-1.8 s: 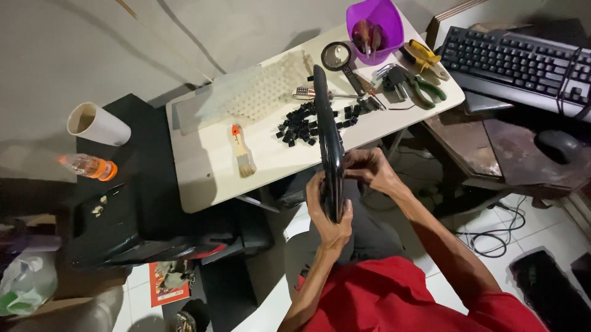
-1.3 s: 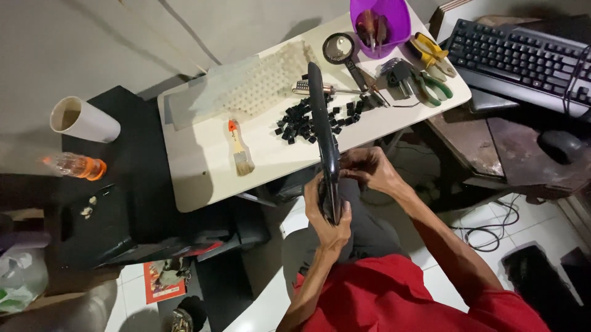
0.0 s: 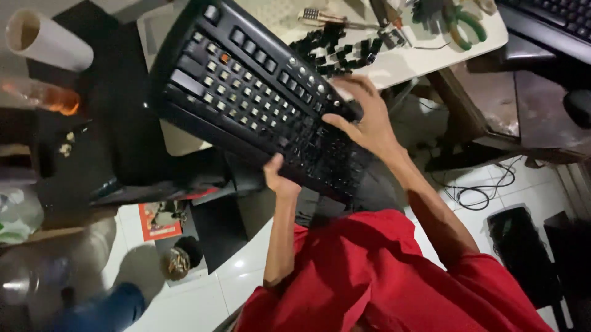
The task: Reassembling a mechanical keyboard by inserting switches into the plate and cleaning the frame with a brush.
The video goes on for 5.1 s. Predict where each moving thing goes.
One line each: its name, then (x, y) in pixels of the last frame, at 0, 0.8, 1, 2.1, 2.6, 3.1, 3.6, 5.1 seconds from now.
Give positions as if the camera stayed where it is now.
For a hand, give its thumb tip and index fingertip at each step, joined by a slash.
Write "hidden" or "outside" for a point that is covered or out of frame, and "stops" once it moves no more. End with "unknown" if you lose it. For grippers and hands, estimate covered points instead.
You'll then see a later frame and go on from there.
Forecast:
black keyboard with round silver buttons: (263, 106) (287, 123) (289, 124) (303, 155) (311, 162) (312, 161) (314, 162) (288, 134)
left hand: (276, 157)/(273, 142) (274, 149)/(283, 138) (275, 149)/(283, 139) (322, 193)/(316, 181) (321, 202)/(321, 190) (314, 189)/(319, 184) (313, 191)/(318, 186) (297, 163)/(295, 163)
right hand: (324, 115)/(332, 79) (317, 127)/(334, 98) (317, 130)/(334, 99) (314, 113)/(331, 117) (333, 36)/(324, 31) (301, 38)/(292, 27) (299, 42)/(298, 38) (336, 84)/(337, 68)

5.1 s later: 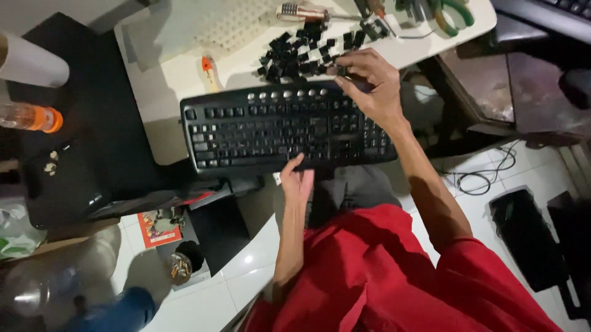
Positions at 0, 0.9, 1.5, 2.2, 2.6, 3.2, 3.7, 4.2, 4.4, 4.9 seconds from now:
black keyboard with round silver buttons: (290, 128) (311, 107) (306, 101) (297, 100) (298, 95) (328, 94) (382, 84) (408, 81) (413, 83) (420, 89)
small black keycap: (340, 70) (329, 115) (308, 127) (309, 130) (315, 138) (331, 146) hidden hidden hidden hidden
left hand: (300, 159)/(298, 158) (315, 144)/(313, 138) (314, 142)/(311, 132) (316, 146)/(305, 133) (311, 156)/(306, 135) (326, 155)/(322, 133) (364, 158)/(361, 137) (392, 158)/(388, 142) (397, 160)/(388, 143) (401, 164)/(390, 148)
right hand: (339, 79)/(340, 62) (331, 118)/(326, 108) (313, 131)/(308, 121) (312, 134)/(311, 125) (314, 143)/(318, 130) (335, 153)/(336, 141) (369, 152)/(375, 144) (392, 146)/(398, 137) (392, 149)/(399, 142) (396, 151)/(402, 146)

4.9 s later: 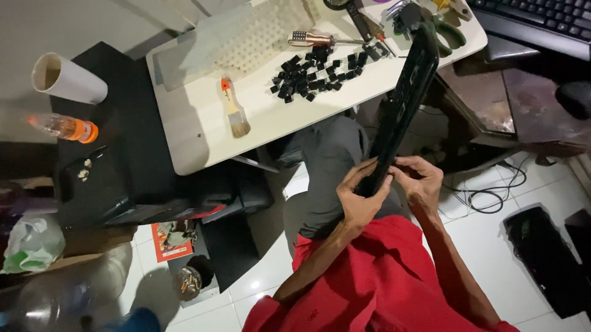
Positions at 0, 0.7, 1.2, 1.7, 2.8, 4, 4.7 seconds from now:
black keyboard with round silver buttons: (401, 111) (400, 114) (387, 113) (385, 115) (350, 115) (299, 152) (298, 158)
left hand: (391, 178)/(380, 163) (388, 177)/(380, 164) (380, 176)/(372, 163) (378, 177)/(369, 165) (345, 162)/(330, 148) (294, 164)/(293, 165) (288, 178)/(298, 170)
right hand: (390, 170)/(395, 164) (388, 169)/(394, 166) (384, 169)/(385, 165) (384, 173)/(385, 168) (353, 159)/(348, 153) (337, 143)/(337, 123) (297, 94)/(294, 89)

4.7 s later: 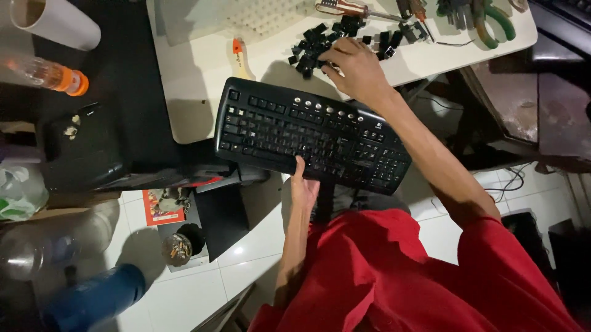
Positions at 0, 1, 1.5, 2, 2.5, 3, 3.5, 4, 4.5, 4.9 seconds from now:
black keyboard with round silver buttons: (312, 138) (320, 134) (324, 135) (323, 136) (323, 136) (321, 135) (319, 135) (315, 135) (314, 146) (324, 145)
small black keycap: hidden hidden hidden hidden (315, 69) (314, 71) (322, 73) (325, 77) (339, 103) (372, 106)
left hand: (298, 159)/(310, 151) (304, 153)/(316, 145) (309, 155)/(316, 149) (310, 155)/(318, 148) (310, 154)/(317, 148) (310, 155)/(316, 148) (310, 155)/(315, 148) (308, 159)/(311, 151) (306, 176)/(306, 170) (290, 159)/(278, 148)
right hand: (325, 66)/(322, 59) (323, 51)/(318, 47) (325, 70)/(323, 61) (324, 72)/(322, 67) (325, 74)/(312, 62) (319, 76)/(308, 57) (324, 81)/(317, 68) (324, 85)/(319, 71) (341, 108)/(335, 95) (374, 110)/(371, 101)

